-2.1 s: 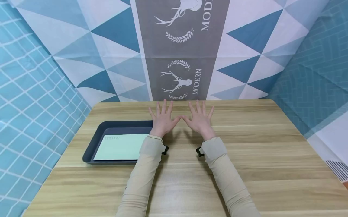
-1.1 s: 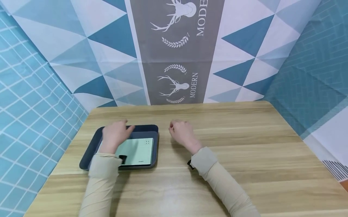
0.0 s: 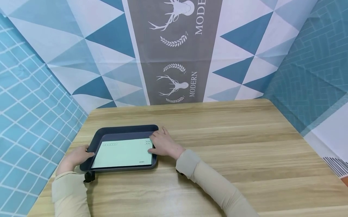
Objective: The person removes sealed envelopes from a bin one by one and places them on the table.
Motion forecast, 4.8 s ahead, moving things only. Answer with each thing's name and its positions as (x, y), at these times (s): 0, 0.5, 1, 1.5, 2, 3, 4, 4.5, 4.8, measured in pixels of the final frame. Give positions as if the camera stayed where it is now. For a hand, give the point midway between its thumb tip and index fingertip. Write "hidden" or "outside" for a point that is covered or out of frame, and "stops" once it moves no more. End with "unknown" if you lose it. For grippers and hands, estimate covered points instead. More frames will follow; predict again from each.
light green envelope: (124, 153) (124, 152) (125, 149) (124, 149) (126, 143) (129, 132) (135, 120) (141, 113) (142, 113)
right hand: (145, 145) (145, 149) (147, 146) (145, 143) (145, 133) (150, 127) (155, 119) (158, 114) (160, 112)

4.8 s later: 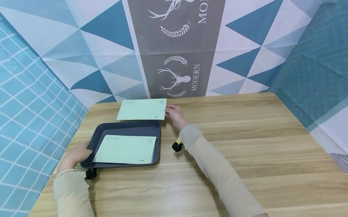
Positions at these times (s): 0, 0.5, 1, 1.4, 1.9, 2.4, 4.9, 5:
right hand: (161, 108) (161, 108) (162, 109) (160, 111) (158, 113) (155, 114) (147, 146) (147, 147)

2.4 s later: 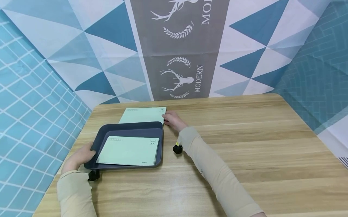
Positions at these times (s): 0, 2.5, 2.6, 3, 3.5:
right hand: (158, 115) (150, 148) stops

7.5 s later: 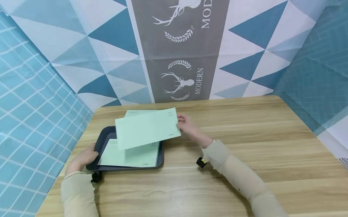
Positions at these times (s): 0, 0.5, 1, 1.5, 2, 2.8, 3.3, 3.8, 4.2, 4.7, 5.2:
light green envelope: (148, 128) (169, 115) (181, 110) (186, 112) (187, 111) (188, 109) stops
right hand: (173, 122) (191, 109) (202, 110) (206, 113) (207, 111) (207, 109) (207, 109) (206, 111) (208, 114) (205, 111) (182, 117)

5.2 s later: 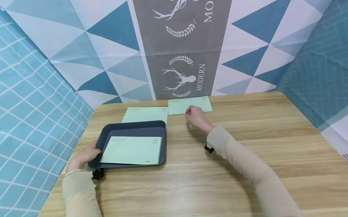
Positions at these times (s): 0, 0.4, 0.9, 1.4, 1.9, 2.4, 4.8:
light green envelope: (132, 149) (132, 149) (132, 149) (132, 150) (131, 150) (130, 150) (130, 139)
right hand: (184, 114) (166, 124) (152, 138) (152, 150) (151, 150) (150, 148) (158, 133)

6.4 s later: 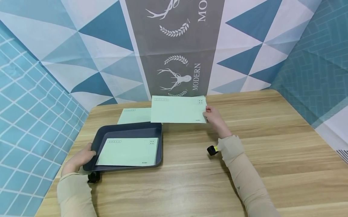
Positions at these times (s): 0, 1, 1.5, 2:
light green envelope: (179, 110) (189, 118) (188, 122) (189, 122)
right hand: (202, 110) (211, 117) (209, 120) (211, 121)

